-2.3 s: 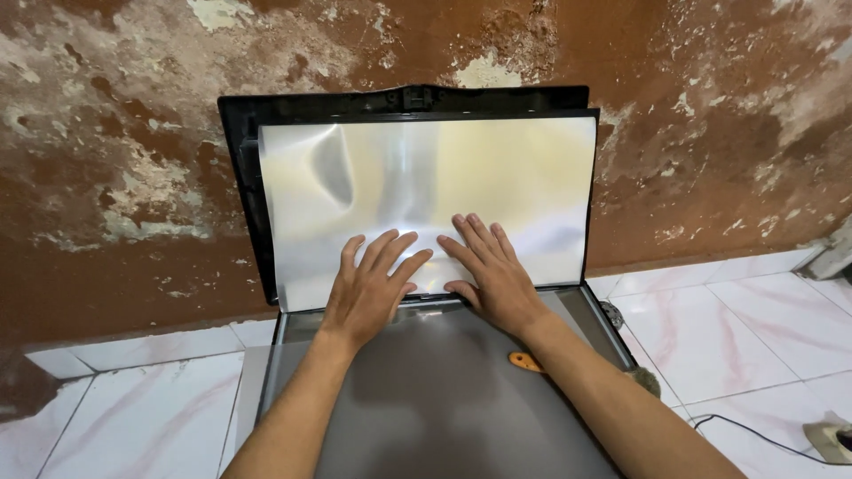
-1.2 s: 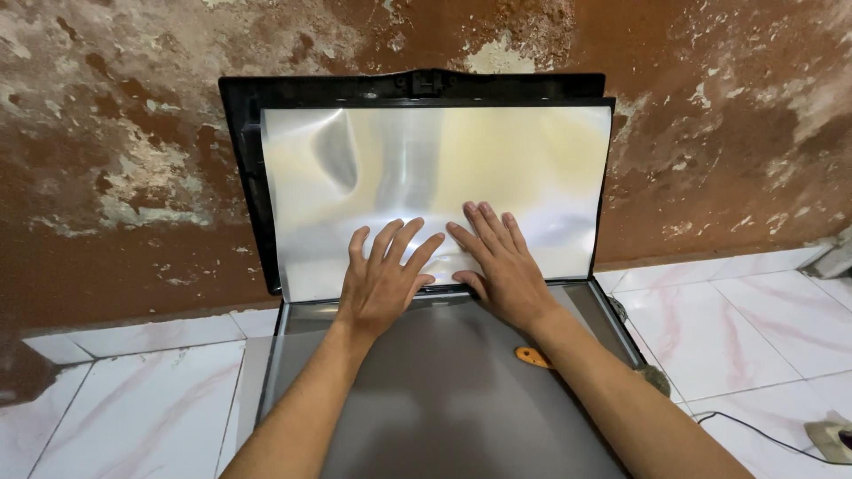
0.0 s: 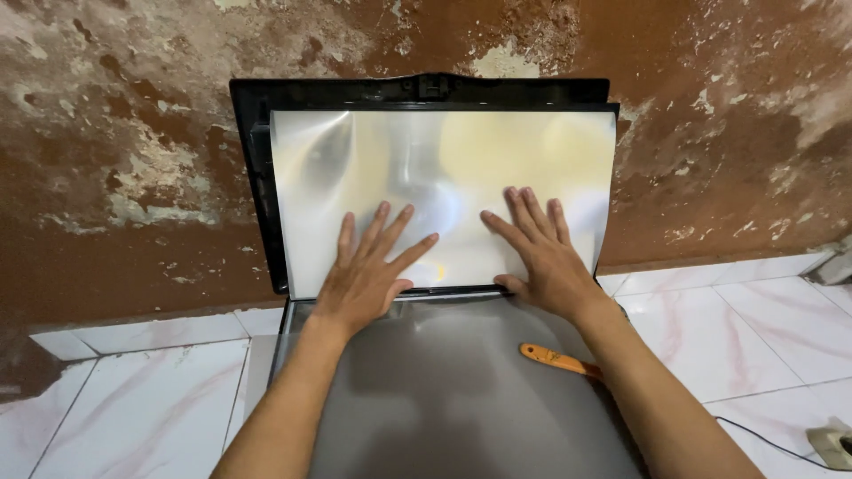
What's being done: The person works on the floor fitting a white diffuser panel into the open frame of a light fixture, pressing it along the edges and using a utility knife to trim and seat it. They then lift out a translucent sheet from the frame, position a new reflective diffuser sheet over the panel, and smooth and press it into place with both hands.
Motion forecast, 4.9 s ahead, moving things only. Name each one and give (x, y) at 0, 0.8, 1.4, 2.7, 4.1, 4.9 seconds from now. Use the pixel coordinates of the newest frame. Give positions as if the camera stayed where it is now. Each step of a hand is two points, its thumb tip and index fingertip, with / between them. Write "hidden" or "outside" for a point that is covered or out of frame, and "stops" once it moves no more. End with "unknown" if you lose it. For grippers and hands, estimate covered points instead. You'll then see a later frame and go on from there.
left hand: (412, 283)/(433, 237) (343, 287)/(333, 200) (355, 292)/(327, 194) (312, 293)/(316, 208) (446, 257)/(436, 203) (463, 268)/(433, 200)
right hand: (497, 280)/(485, 212) (549, 282)/(563, 180) (555, 279)/(602, 220) (558, 280)/(591, 265) (543, 278)/(575, 182) (512, 266)/(551, 185)

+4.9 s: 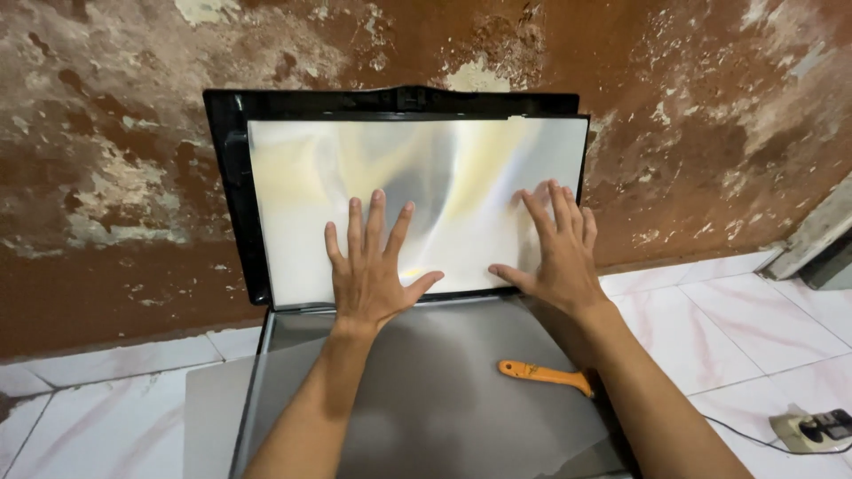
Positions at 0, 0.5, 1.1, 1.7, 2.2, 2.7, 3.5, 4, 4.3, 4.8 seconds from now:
right hand: (490, 270)/(524, 191) (464, 194)/(492, 131) (464, 197)/(501, 132) (470, 188)/(511, 123) (467, 187)/(500, 122) (466, 187)/(498, 129) (467, 207)/(502, 148) (489, 204)/(548, 155) (485, 205)/(555, 155) (494, 204)/(552, 155)

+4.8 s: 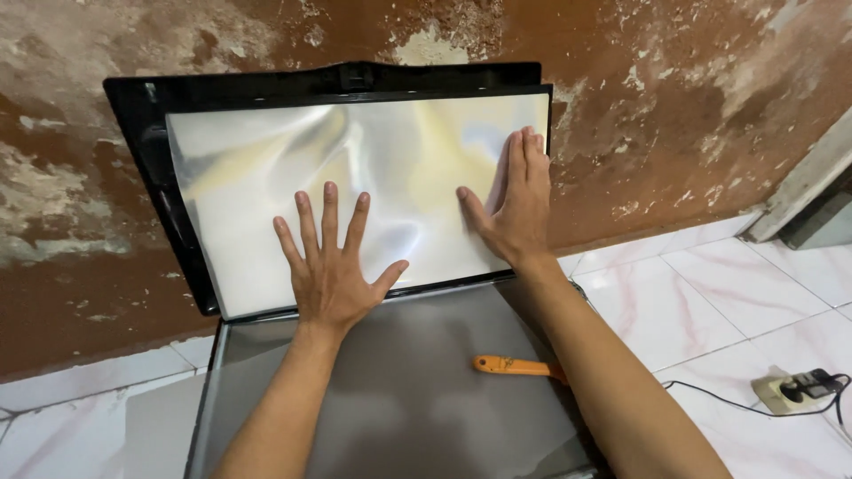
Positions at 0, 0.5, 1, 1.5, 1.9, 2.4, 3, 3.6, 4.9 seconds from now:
reflective silvery diffuser sheet: (367, 202) (373, 203) (383, 199) (388, 200) (389, 202) (389, 200) (394, 196) stops
left hand: (405, 263)/(368, 196) (402, 263)/(371, 201) (398, 291)/(375, 209) (355, 248)/(344, 208) (348, 244)/(252, 201) (346, 245)/(255, 206) (334, 240)/(259, 200) (320, 248)/(244, 238) (233, 275)/(167, 205)
right hand: (459, 190)/(515, 132) (483, 248)/(514, 150) (477, 268)/(525, 155) (477, 269)/(550, 155) (480, 269)/(551, 160) (487, 266)/(550, 167) (488, 265)/(550, 171) (488, 273)/(547, 178) (486, 270)/(547, 169)

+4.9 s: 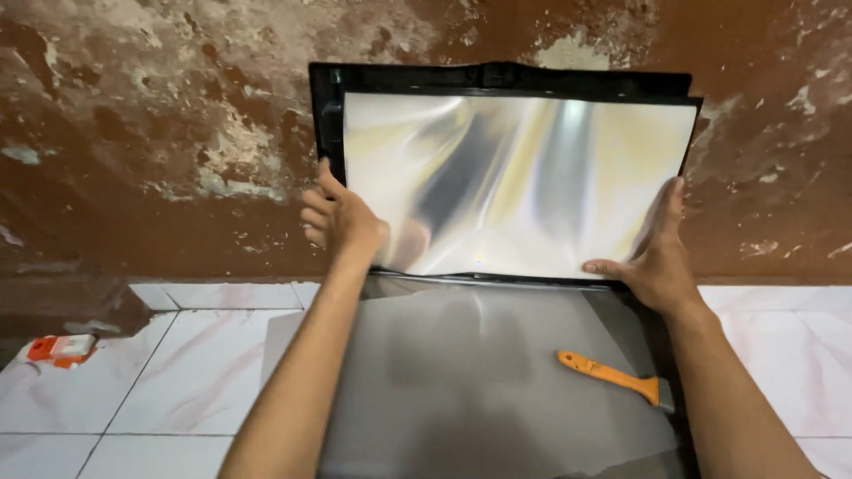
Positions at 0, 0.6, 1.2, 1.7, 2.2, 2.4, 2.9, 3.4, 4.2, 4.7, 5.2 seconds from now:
left hand: (360, 229)/(325, 162) (348, 266)/(339, 223) (350, 270)/(340, 236) (349, 253)/(336, 243) (369, 268)/(345, 227) (369, 263)/(345, 227) (370, 264)/(349, 230) (365, 264)/(345, 228) (369, 222)/(351, 218) (353, 215)/(347, 206) (356, 208)/(347, 208)

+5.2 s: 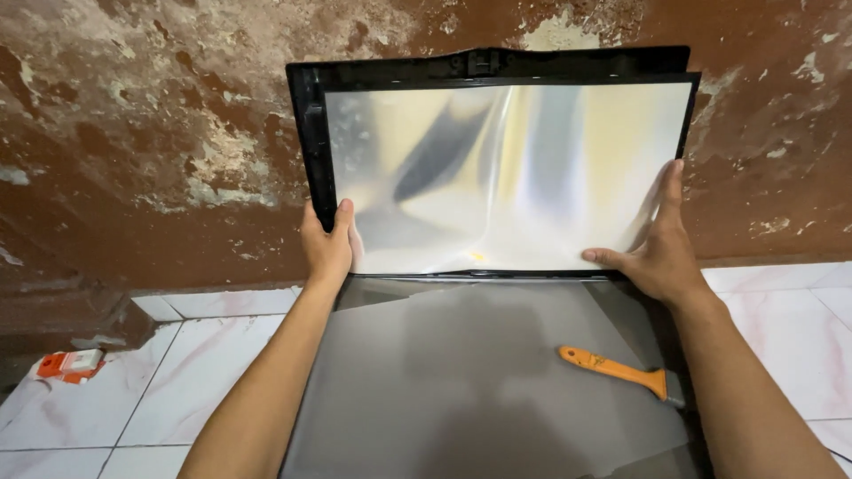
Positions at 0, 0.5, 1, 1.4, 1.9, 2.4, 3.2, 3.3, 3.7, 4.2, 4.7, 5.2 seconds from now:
left hand: (346, 205)/(338, 206) (356, 255)/(344, 228) (353, 250)/(343, 217) (351, 264)/(338, 223) (347, 250)/(333, 225) (376, 260)/(393, 239) (417, 268)/(413, 209) (420, 262)/(420, 213) (440, 271)/(457, 229) (453, 264)/(460, 211) (416, 261)/(447, 239) (398, 259)/(434, 251)
right hand: (589, 258)/(680, 163) (588, 259)/(679, 163) (588, 257)/(680, 163) (590, 259)/(679, 162) (589, 257)/(680, 161) (580, 252)/(603, 161) (497, 263)/(541, 183) stops

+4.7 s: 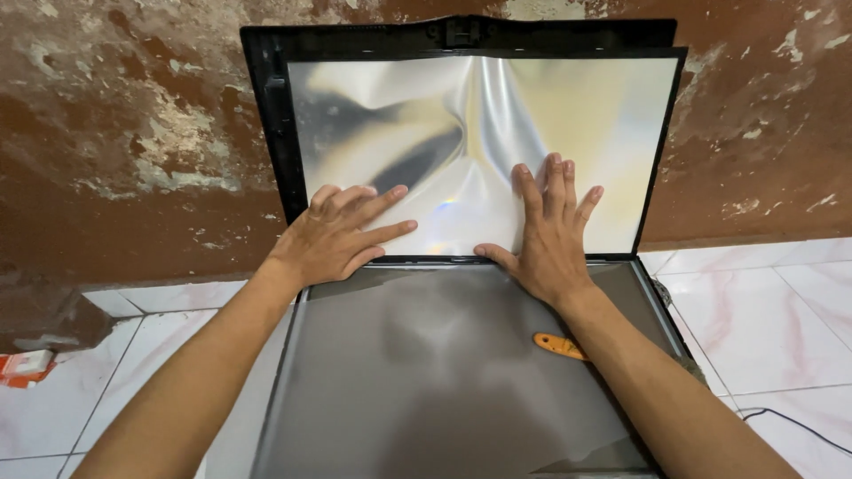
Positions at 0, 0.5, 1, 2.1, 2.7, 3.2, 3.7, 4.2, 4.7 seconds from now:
left hand: (387, 248)/(418, 225) (368, 246)/(406, 238) (341, 246)/(385, 242) (327, 255)/(359, 231) stops

